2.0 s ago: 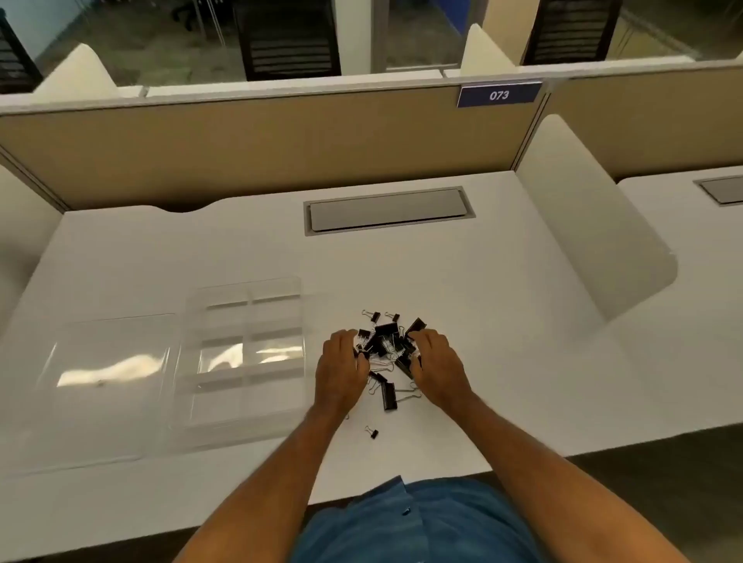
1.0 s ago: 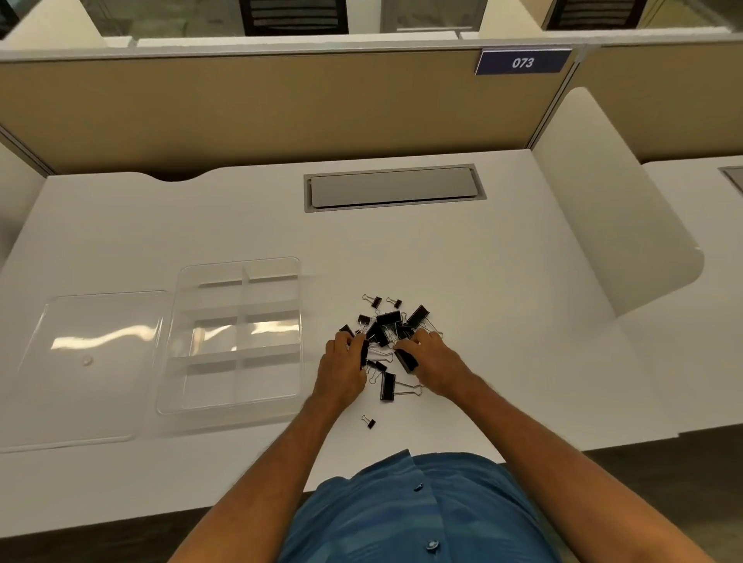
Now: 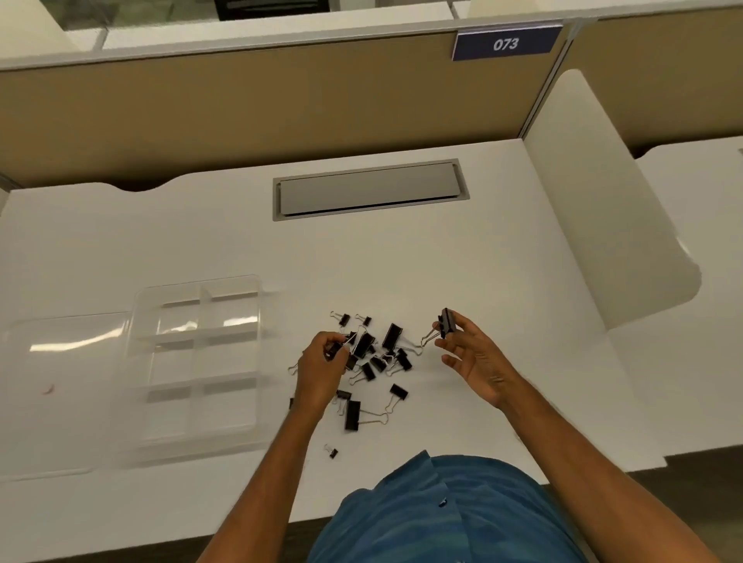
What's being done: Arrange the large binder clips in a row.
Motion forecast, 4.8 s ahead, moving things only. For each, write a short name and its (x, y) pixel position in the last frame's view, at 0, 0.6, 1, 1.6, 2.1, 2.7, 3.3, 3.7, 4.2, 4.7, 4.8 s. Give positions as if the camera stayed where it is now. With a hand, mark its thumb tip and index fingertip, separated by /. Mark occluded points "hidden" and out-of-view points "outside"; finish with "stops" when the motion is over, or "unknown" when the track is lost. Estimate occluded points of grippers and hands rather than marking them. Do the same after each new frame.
large black binder clip: (334, 347) (431, 295) (428, 288) (428, 282) (433, 283) stops
large black binder clip: (447, 322) (484, 283) (466, 277) (461, 276) stops
large black binder clip: (363, 345) (363, 345) (363, 345) (363, 345) (363, 345) (363, 345) (363, 345) (366, 342) (350, 349) (329, 412) (333, 424)
left hand: (343, 348)/(344, 340) (430, 290)/(425, 286) (435, 288)/(427, 278) (428, 285)/(425, 273) (433, 284)/(428, 273) (434, 290)/(424, 271) (362, 343)/(366, 325) (355, 359)/(366, 328) (360, 362)/(354, 334) (345, 418)/(336, 404) (353, 427)/(344, 407)
right hand: (445, 338)/(442, 315) (504, 301)/(476, 273) (492, 290)/(461, 273) (468, 285)/(462, 268) (461, 287)/(457, 270) (463, 291)/(468, 262) (427, 344)/(427, 313) (382, 349)/(393, 320) (392, 339)/(398, 329) (421, 362)/(386, 337) (428, 363)/(392, 336)

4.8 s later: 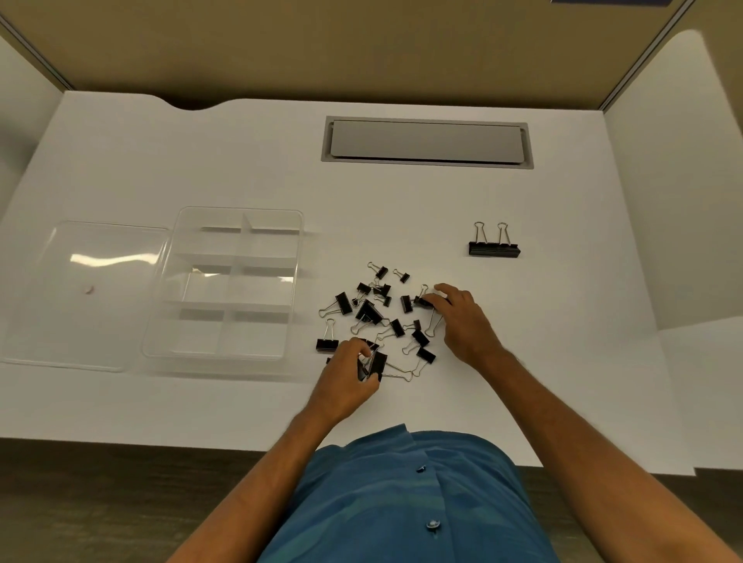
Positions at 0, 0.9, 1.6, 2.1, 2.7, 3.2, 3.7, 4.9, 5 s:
large black binder clip: (481, 248) (481, 248) (481, 248) (481, 248) (481, 248) (481, 248) (481, 248) (496, 251) (498, 250)
large black binder clip: (506, 250) (506, 250) (506, 250) (506, 250) (506, 250) (506, 250) (506, 250) (520, 254) (523, 253)
large black binder clip: (362, 369) (436, 321) (465, 234) (471, 236) (442, 236) (443, 242) (448, 243) (462, 243) (465, 244)
large black binder clip: (378, 366) (437, 324) (458, 244) (465, 245) (467, 245) (467, 245) (467, 245) (478, 249) (481, 249)
large black binder clip: (425, 302) (523, 311) (569, 249) (558, 243) (547, 245) (545, 244) (543, 244) (547, 249) (549, 249)
left hand: (378, 377)/(373, 356) (458, 329)/(436, 314) (479, 239)/(444, 244) (484, 243)/(449, 243) (439, 248)/(425, 235) (439, 258)/(426, 235) (442, 260)/(432, 234) (466, 256)/(464, 240) (469, 255)/(467, 240)
right hand: (462, 330)/(430, 297) (506, 326)/(516, 303) (546, 252)/(565, 256) (542, 246)/(554, 246) (543, 263)/(541, 243) (540, 260)/(539, 243) (536, 261)/(537, 241) (534, 262)/(532, 248) (536, 261)/(534, 247)

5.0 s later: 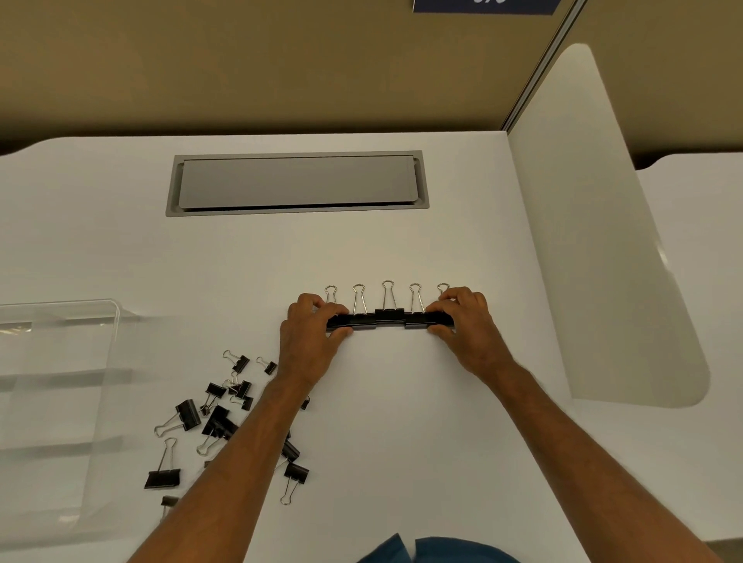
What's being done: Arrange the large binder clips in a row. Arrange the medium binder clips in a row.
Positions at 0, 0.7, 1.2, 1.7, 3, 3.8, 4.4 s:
medium black binder clip: (226, 428) (226, 428) (226, 428) (226, 428) hidden (206, 459) (256, 428)
left hand: (349, 330)/(346, 310) (351, 328)/(348, 309) (352, 328)/(349, 309) (352, 328)/(349, 309) (209, 425)/(210, 403) (171, 494)/(175, 466) (200, 469)/(195, 423)
right hand: (432, 328)/(429, 311) (439, 326)/(437, 306) (438, 325)/(435, 306) (438, 323)/(436, 304) (357, 428)/(359, 391) (199, 485)/(194, 444) (234, 446)/(247, 426)

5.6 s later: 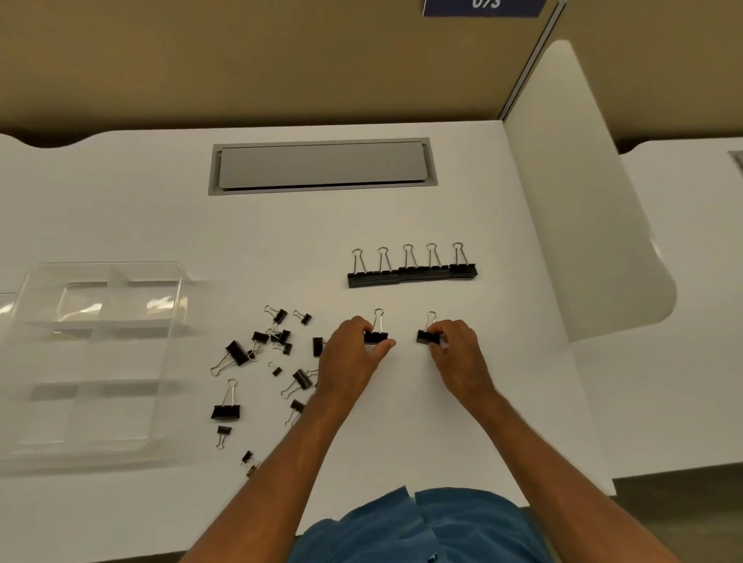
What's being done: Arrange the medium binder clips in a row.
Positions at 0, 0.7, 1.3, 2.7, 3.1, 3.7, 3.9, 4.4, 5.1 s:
medium black binder clip: (376, 338) (384, 329) (390, 326) stops
medium black binder clip: (428, 338) (418, 322) stops
medium black binder clip: (237, 353) (237, 353) (237, 353) (237, 353) (237, 353) (238, 349) (238, 351) (216, 365) (250, 386)
left hand: (393, 339)/(373, 332) (395, 335)/(382, 313) (393, 331)/(384, 316) (379, 348)/(373, 329) (258, 361)/(259, 347) (245, 363)/(232, 341) (246, 364)/(236, 341) (227, 370)/(210, 352) (232, 418)/(209, 412)
right hand: (437, 346)/(429, 333) (422, 328)/(415, 318) (417, 328)/(412, 315) (428, 337)/(435, 313) (365, 357)/(362, 333) (318, 362)/(318, 335) (318, 360)/(317, 338) (342, 367)/(334, 344) (348, 406)/(345, 380)

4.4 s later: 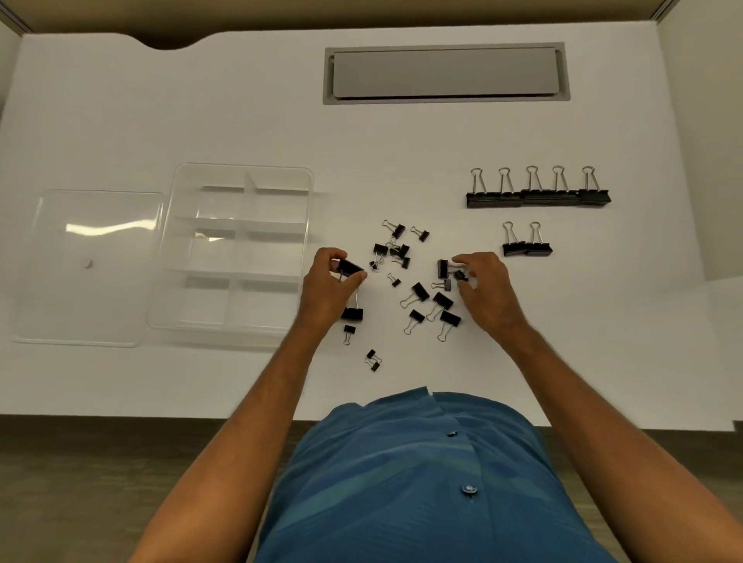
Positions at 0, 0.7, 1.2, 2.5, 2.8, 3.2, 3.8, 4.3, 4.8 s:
medium black binder clip: (349, 268) (385, 288) (417, 306) (478, 232) (490, 240) (501, 246) stops
medium black binder clip: (352, 315) (353, 313) (429, 295) (579, 245) (568, 247) (573, 245) (562, 249) (563, 247) (568, 245)
left hand: (363, 273)/(346, 255) (361, 318)/(341, 310) (438, 308)/(423, 297) (494, 233)/(479, 225) (495, 245)/(482, 231) (501, 255)/(501, 227) (507, 253)/(505, 236) stops
right hand: (462, 283)/(456, 261) (469, 319)/(467, 295) (437, 298)/(434, 290) (584, 257)/(591, 243) (575, 258)/(581, 242) (575, 258)/(580, 235) (551, 255)/(550, 240) (552, 255)/(550, 240) (555, 253)/(556, 241)

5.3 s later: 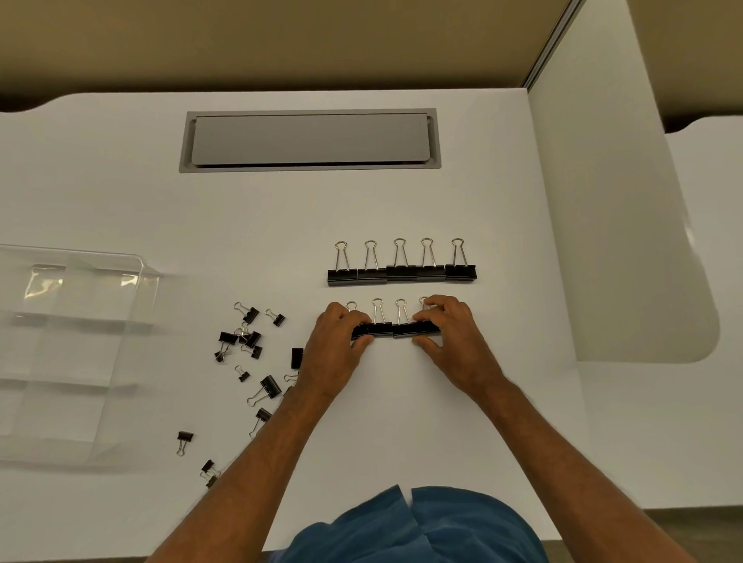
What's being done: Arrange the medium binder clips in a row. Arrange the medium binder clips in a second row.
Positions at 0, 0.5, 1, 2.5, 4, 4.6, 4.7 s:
smaller black binder clip: (271, 387) (271, 387) (271, 387) (267, 388) (370, 386) (372, 381) (375, 381)
smaller black binder clip: (296, 359) (296, 359) (296, 359) (291, 355) (402, 384) stops
left hand: (370, 337)/(369, 321) (370, 336)/(370, 321) (374, 340)/(369, 321) (272, 401)/(258, 373) (370, 398)/(369, 375) (373, 390)/(372, 374) (375, 390)/(374, 374)
right hand: (417, 339)/(417, 319) (417, 338)/(418, 323) (415, 341)/(421, 312) (286, 371)/(296, 349) (411, 400)/(409, 377) (408, 389)/(402, 373) (408, 390)/(402, 373)

